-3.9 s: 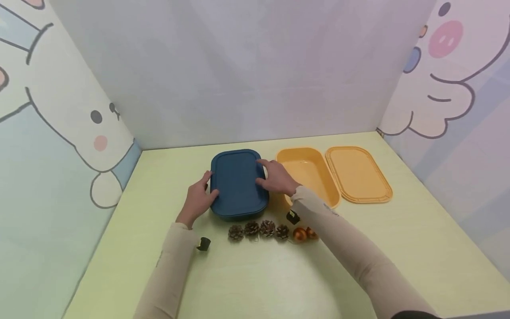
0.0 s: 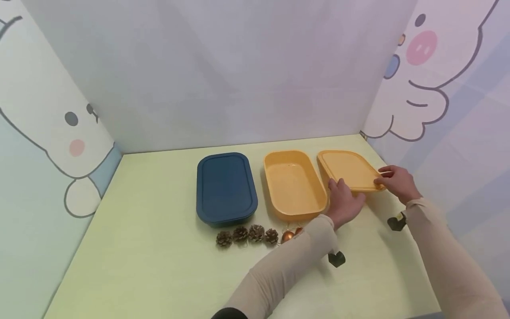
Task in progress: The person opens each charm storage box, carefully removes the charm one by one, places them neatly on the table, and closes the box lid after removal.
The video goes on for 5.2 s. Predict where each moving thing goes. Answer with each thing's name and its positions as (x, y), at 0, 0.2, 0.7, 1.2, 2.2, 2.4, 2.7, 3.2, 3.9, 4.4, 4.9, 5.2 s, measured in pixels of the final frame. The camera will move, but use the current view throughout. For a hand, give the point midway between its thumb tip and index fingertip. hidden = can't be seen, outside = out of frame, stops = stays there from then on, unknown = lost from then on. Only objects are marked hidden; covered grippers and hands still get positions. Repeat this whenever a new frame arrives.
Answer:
yellow plastic box lid: (351, 171) (352, 169) (355, 165) (358, 159) (365, 151) (366, 149) (366, 149) (367, 145) (352, 157) (327, 171) (306, 175) (298, 179)
left hand: (360, 193) (356, 186) (353, 180) (353, 177) (350, 162) (349, 160) (348, 156) (346, 151) (322, 146) (295, 141) (276, 154) (273, 163)
right hand: (381, 176) (384, 174) (389, 165) (393, 153) (403, 131) (402, 131) (401, 130) (402, 125) (379, 134) (351, 152) (325, 158) (315, 161)

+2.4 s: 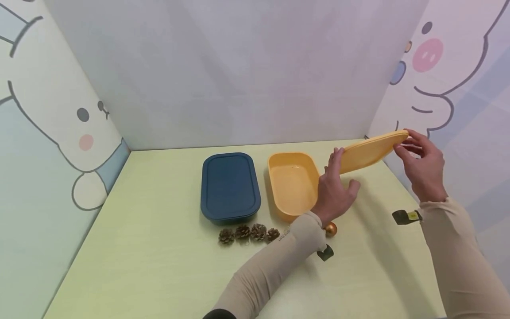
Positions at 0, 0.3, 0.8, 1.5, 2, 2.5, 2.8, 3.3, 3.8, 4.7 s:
yellow plastic box lid: (369, 152) (369, 152) (371, 148) (355, 160) (330, 173) (309, 177) (300, 180) (299, 182) (299, 183) hidden
left hand: (352, 163) (351, 158) (349, 153) (326, 148) (299, 143) (280, 155) (277, 164) (276, 166) (276, 176) unknown
right hand: (406, 136) (405, 135) (406, 130) (383, 139) (355, 155) (329, 160) (319, 163) stops

